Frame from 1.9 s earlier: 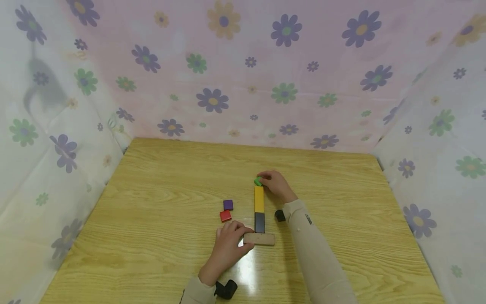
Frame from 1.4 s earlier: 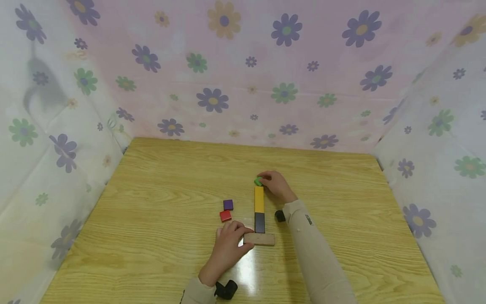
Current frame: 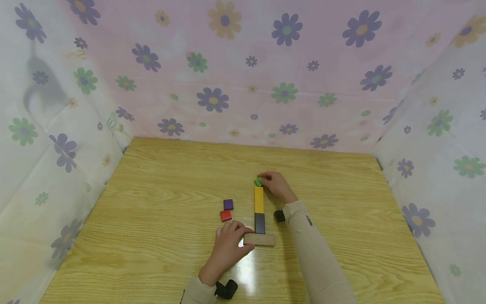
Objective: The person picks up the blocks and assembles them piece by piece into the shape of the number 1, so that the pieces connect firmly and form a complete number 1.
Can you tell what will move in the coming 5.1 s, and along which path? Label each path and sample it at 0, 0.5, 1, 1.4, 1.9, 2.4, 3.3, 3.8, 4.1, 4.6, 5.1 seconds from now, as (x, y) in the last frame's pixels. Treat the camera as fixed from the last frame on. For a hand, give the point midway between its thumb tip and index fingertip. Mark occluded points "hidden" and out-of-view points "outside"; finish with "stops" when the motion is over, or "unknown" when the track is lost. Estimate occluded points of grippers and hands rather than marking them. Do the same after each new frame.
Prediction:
right hand: (263, 178) (266, 175) (279, 180) (285, 199) (285, 225) (281, 234) (272, 242) stops

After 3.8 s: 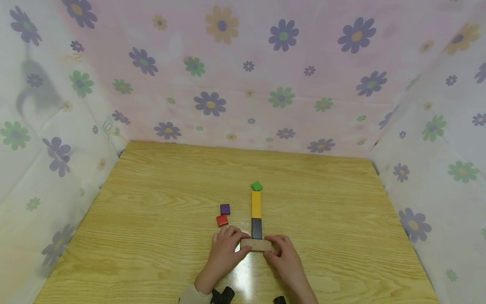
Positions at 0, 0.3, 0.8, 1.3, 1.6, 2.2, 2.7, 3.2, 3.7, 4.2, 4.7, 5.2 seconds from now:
red square block: (222, 220) (222, 220) (222, 220) (222, 220) (222, 220) (222, 220) (222, 220) (223, 222) (224, 220) (226, 220) (229, 219) (227, 212)
left hand: (256, 245) (256, 244) (255, 243) (254, 243) (253, 242) (243, 236) (225, 227) (227, 224) (231, 221) (231, 222) (236, 220) (236, 212)

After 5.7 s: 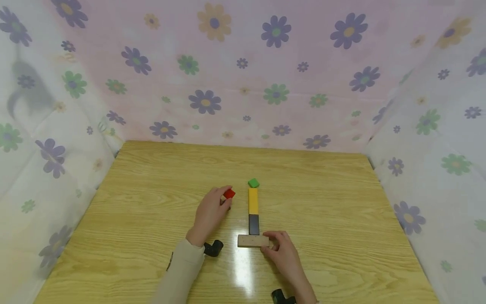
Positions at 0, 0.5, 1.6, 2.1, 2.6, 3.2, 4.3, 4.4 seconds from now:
red square block: (229, 194) (237, 185) (241, 182) (241, 182) (243, 183) stops
left hand: (235, 194) (241, 187) (245, 183) stops

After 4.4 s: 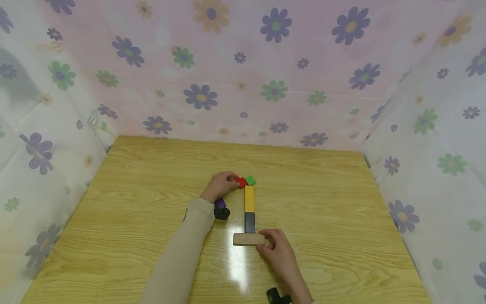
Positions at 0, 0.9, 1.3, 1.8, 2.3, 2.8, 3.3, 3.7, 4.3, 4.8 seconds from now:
left hand: (244, 182) (243, 182) (236, 180) (218, 181) (214, 190) (219, 194) (222, 198) (224, 200) (225, 203) (225, 206)

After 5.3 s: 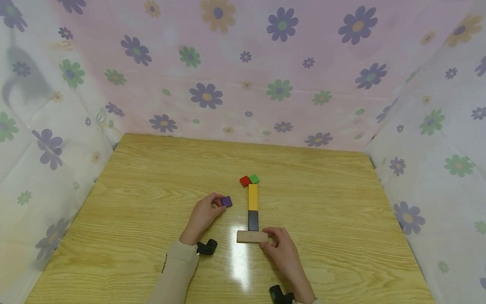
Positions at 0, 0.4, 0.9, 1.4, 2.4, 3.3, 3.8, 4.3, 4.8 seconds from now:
purple square block: (226, 202) (228, 201) (229, 199) (230, 197) (237, 191) (239, 188) stops
left hand: (229, 204) (230, 203) (231, 201) (232, 198) (240, 192) stops

